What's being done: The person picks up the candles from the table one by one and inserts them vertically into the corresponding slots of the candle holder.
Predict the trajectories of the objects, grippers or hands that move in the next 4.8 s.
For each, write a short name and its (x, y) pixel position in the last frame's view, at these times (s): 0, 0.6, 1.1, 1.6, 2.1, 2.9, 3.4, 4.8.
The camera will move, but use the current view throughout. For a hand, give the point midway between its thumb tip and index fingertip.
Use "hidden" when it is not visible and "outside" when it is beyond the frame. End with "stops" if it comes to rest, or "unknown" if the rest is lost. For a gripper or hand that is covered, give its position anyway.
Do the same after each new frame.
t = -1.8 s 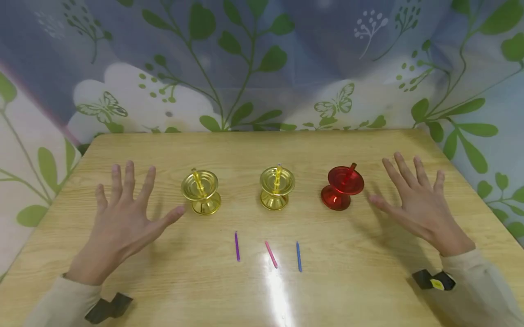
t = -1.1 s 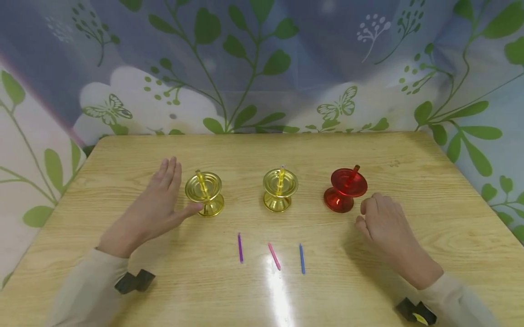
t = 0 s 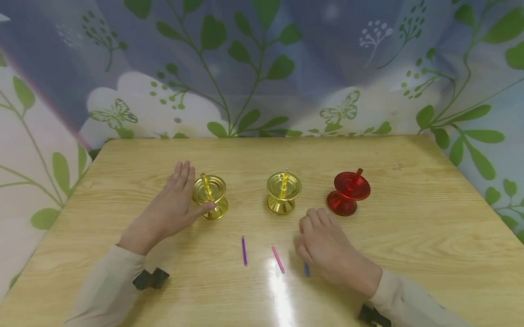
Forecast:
purple candle: (244, 251) (244, 251) (244, 251) hidden hidden hidden (234, 239) (224, 205)
right hand: (302, 233) (272, 239) (255, 238) (247, 242) (247, 242) (248, 238) (244, 235) (229, 205)

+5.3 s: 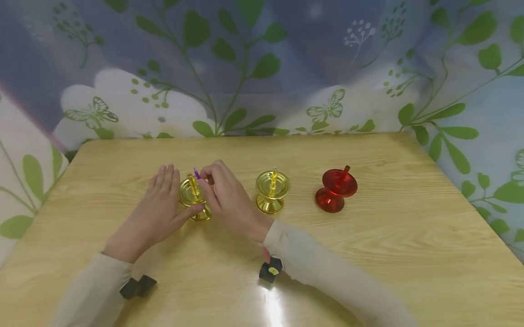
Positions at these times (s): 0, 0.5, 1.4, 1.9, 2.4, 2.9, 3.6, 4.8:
purple candle: (197, 175) (182, 164) (185, 165) (186, 161) (186, 160) (187, 162) (186, 165) (187, 167)
right hand: (204, 180) (189, 169) (191, 168) (191, 165) (191, 163) (193, 165) stops

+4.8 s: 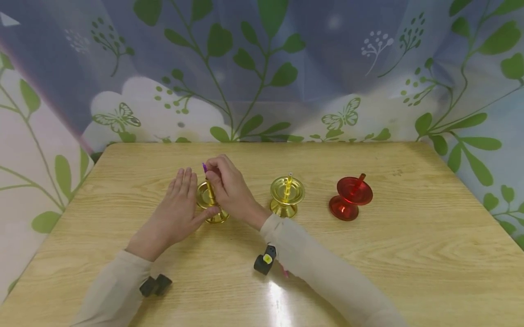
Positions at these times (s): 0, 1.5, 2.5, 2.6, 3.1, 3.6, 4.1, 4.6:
right hand: (209, 171) (223, 174) (263, 197) (267, 200) (290, 209) (305, 220) (314, 228) (317, 241)

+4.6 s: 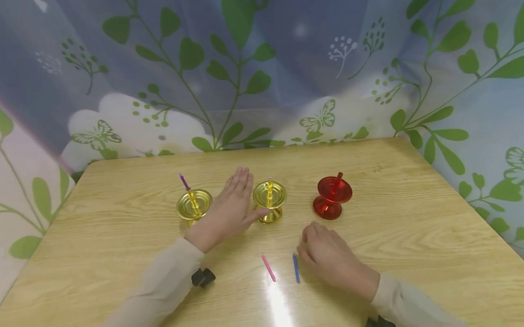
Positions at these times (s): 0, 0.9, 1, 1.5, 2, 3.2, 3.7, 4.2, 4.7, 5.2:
blue candle: (296, 268) (296, 268) (295, 264) (294, 257) (292, 256) (289, 245) (290, 244) (287, 228) (277, 192) (272, 173)
right hand: (302, 242) (296, 257) (296, 256) (299, 257) (300, 257) (295, 247) (296, 244) (292, 229) (280, 196) (275, 169)

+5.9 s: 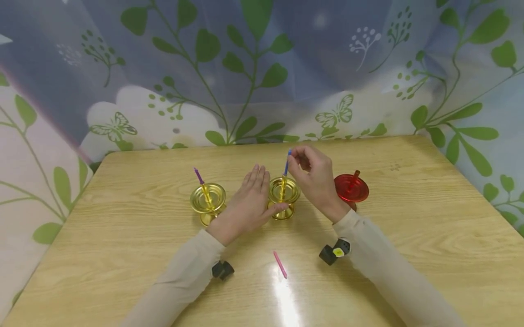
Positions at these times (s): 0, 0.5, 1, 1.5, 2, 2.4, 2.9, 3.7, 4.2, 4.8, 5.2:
right hand: (288, 158) (285, 162) (285, 163) (285, 164) (285, 165) (284, 167) (286, 167) (292, 171) (303, 185) (348, 184) (361, 180)

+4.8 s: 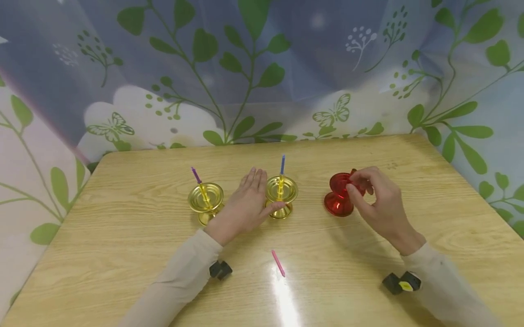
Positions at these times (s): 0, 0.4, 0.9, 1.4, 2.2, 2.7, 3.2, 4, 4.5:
pink candle: (278, 263) (278, 263) (278, 263) (278, 263) hidden hidden hidden (298, 223) hidden
left hand: (274, 186) (273, 187) (268, 199) (265, 231) (276, 260) (275, 261) (279, 252) (289, 231) (299, 219)
right hand: (345, 183) (358, 178) (353, 183) (349, 182) stops

